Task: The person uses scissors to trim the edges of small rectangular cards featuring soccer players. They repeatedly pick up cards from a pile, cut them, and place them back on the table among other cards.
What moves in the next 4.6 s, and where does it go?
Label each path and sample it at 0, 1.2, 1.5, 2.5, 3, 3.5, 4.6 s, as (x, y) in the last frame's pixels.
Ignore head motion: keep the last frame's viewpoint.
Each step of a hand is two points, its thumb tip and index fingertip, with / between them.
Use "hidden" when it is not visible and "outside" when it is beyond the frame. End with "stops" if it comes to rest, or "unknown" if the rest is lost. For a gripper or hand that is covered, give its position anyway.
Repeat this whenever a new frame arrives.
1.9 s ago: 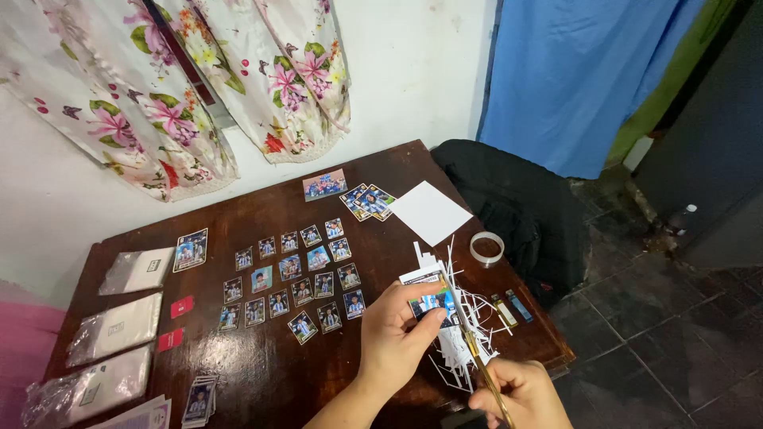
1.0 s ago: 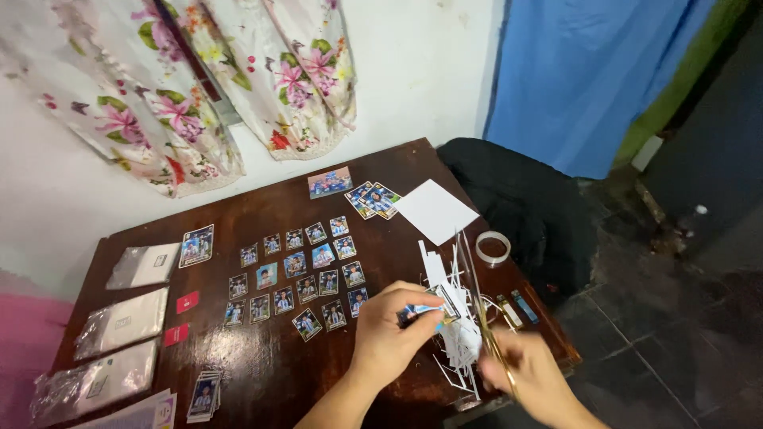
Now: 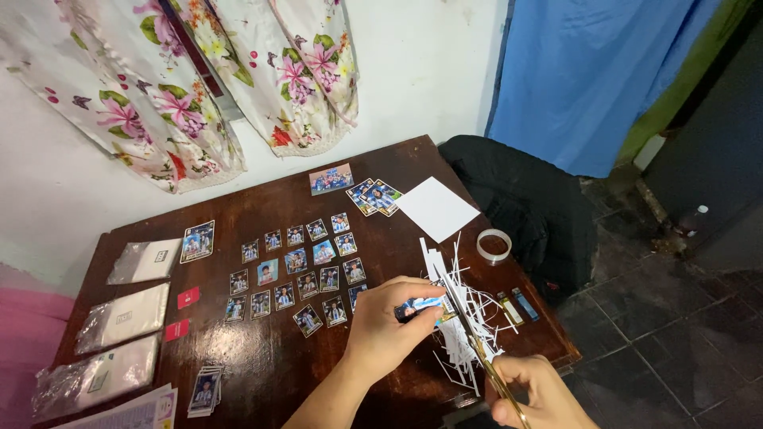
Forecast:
gold-handled scissors: (478, 344) (477, 342) (477, 343) (477, 274) (469, 339) stops
soccer player card: (427, 307) (429, 308) (430, 307) (432, 297) (422, 279) stops
left hand: (439, 311)/(441, 292) (441, 313)/(443, 293) (441, 312)/(443, 292) (441, 315)/(431, 309) (435, 297)/(428, 278) (437, 296)/(426, 276) (435, 299)/(420, 273)
right hand: (499, 399)/(520, 401) (493, 405)/(515, 407) (486, 404)/(523, 402) (459, 319)/(458, 324) (480, 392)/(486, 398) (479, 399)/(482, 393) (481, 398)/(490, 395)

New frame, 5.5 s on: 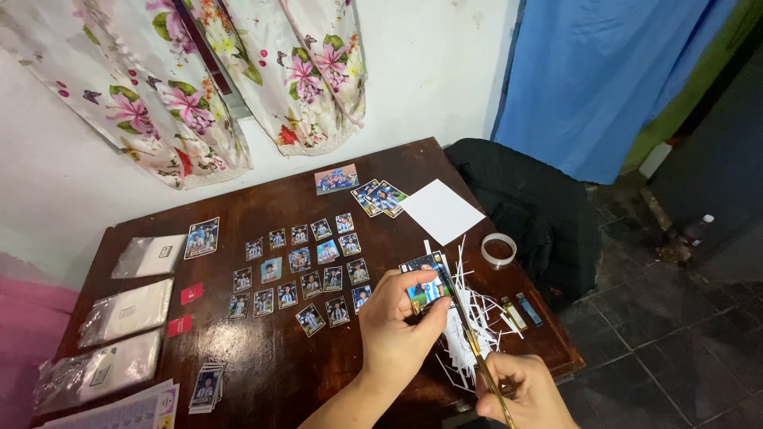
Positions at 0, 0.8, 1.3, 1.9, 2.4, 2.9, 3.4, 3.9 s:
gold-handled scissors: (473, 343) (473, 344) (474, 343) (474, 341) (476, 340) (507, 264) (487, 345) (488, 348)
soccer player card: (426, 282) (426, 285) (427, 284) (430, 283) (440, 289) (458, 319) (432, 295) (435, 297)
left hand: (445, 302)/(431, 275) (446, 303)/(432, 278) (446, 301)/(432, 276) (448, 301)/(436, 275) (455, 308)/(444, 283) (471, 335)/(474, 319) (447, 309)/(440, 301) (452, 311)/(449, 299)
right hand: (481, 402)/(498, 400) (491, 403)/(493, 402) (482, 405)/(495, 401) (468, 396)/(496, 398) (469, 394)/(498, 399) (490, 316)/(489, 315) (509, 409)/(512, 406) (510, 405)/(515, 408)

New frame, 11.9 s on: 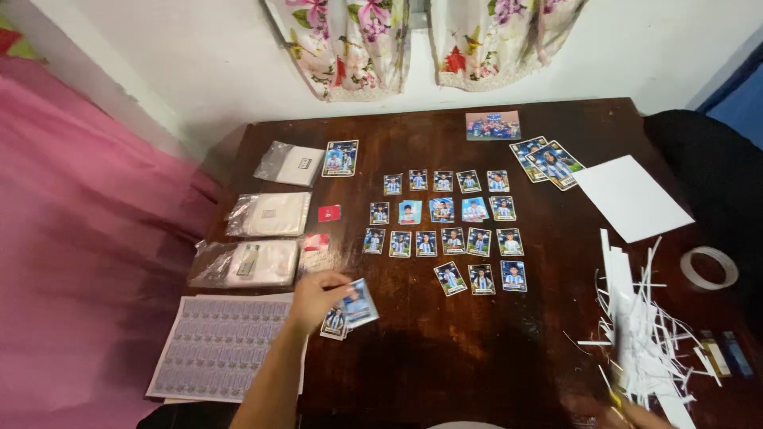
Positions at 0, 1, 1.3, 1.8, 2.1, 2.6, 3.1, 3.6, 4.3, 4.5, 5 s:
gold-handled scissors: (618, 396) (548, 308) (544, 313) (545, 317) (541, 311) (548, 312) (553, 308) (608, 328) (707, 329) (716, 385) outside
soccer player card: hidden hidden hidden hidden hidden hidden (507, 336) (558, 354) (625, 325) (676, 304) outside
stack of soccer player cards: (354, 306) (500, 341) (499, 343) (499, 346) (501, 348) (509, 365) (417, 317) (335, 317) (346, 316) stops
left hand: (349, 290)/(350, 288) (504, 390)/(489, 314) (506, 397)/(488, 315) (502, 393)/(489, 319) (494, 376)/(485, 317) (493, 386)/(500, 337) (409, 336)/(405, 291) (328, 325)/(326, 306) (660, 352)/(657, 347) (703, 327)/(699, 325) outside
right hand: outside/(598, 403) (523, 373)/(522, 345) (521, 380)/(522, 351) (517, 379)/(523, 356) (533, 378)/(527, 365) (532, 375)/(531, 365) (527, 355)/(534, 353) (582, 369)/(589, 363) (657, 369)/(673, 367) outside outside

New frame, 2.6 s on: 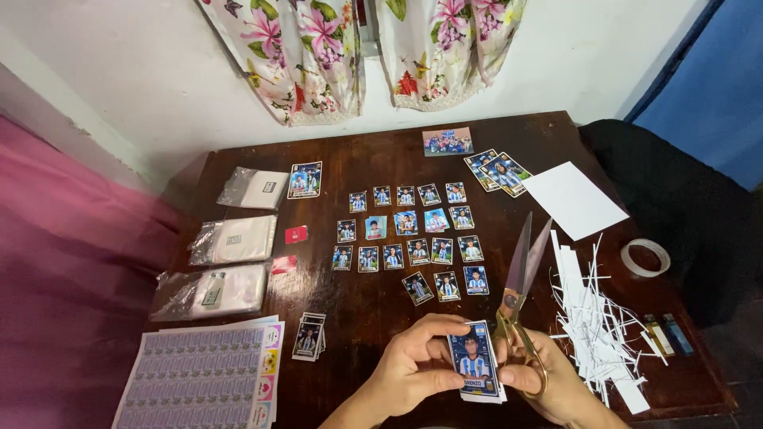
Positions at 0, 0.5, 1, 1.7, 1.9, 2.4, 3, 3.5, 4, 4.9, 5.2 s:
gold-handled scissors: (509, 307) (516, 304) (570, 321) (647, 310) (662, 362) (712, 407) (707, 404) (697, 402) (682, 395) (689, 393) (713, 373)
soccer player card: hidden (476, 336) (527, 350) (577, 313) (615, 289) (722, 310) (716, 310) (715, 312) (712, 313) (731, 337) (721, 334)
stack of soccer player cards: (475, 360) (389, 324) (311, 334) (321, 330) stops
left hand: (462, 383)/(466, 335) (383, 345)/(377, 300) (305, 344)/(302, 325) (607, 334)/(605, 331) (638, 307)/(635, 306) (746, 329)/(748, 322) (740, 330)/(742, 322) (741, 331)/(744, 327) (740, 331)/(744, 325) (758, 355)/outside (744, 348)/(752, 334)
right hand: (499, 369)/(499, 360) (496, 352)/(502, 349) (550, 362)/(556, 355) (609, 352)/(623, 348) (661, 416)/(654, 414) outside outside outside outside outside (690, 423)/outside

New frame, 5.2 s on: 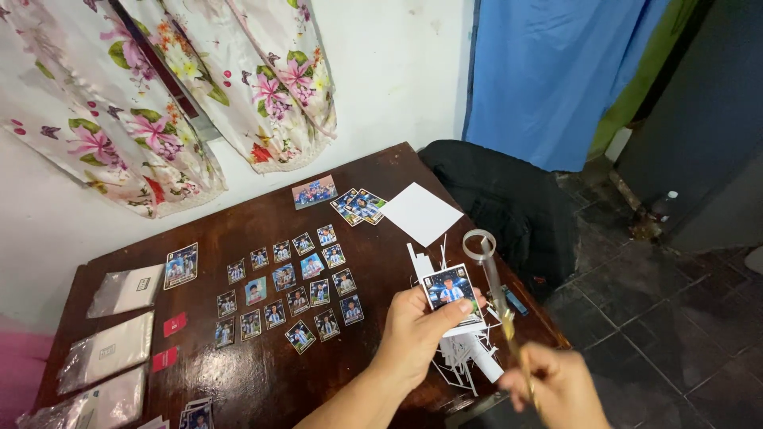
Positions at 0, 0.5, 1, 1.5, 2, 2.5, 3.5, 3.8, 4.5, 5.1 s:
gold-handled scissors: (508, 328) (498, 267) (482, 340) (482, 340) (481, 340) (481, 338) (472, 342) stops
soccer player card: (453, 299) (454, 305) (426, 281) (426, 281) (426, 282) (427, 281) (422, 283) stops
left hand: (466, 304)/(472, 292) (460, 330)/(458, 327) (427, 283)/(432, 272) (428, 284)/(432, 272) (428, 284)/(432, 271) (428, 284)/(434, 271) (417, 280)/(419, 284) (418, 282)/(422, 285) stops
right hand: (501, 377)/(529, 386) (485, 315)/(487, 323) (495, 391)/(490, 392) (488, 389)/(498, 393) (481, 390)/(493, 395) (475, 389)/(494, 394) (487, 397)/(491, 396) (486, 399)/(496, 398) (476, 402)/(499, 403) (475, 399)/(502, 400)

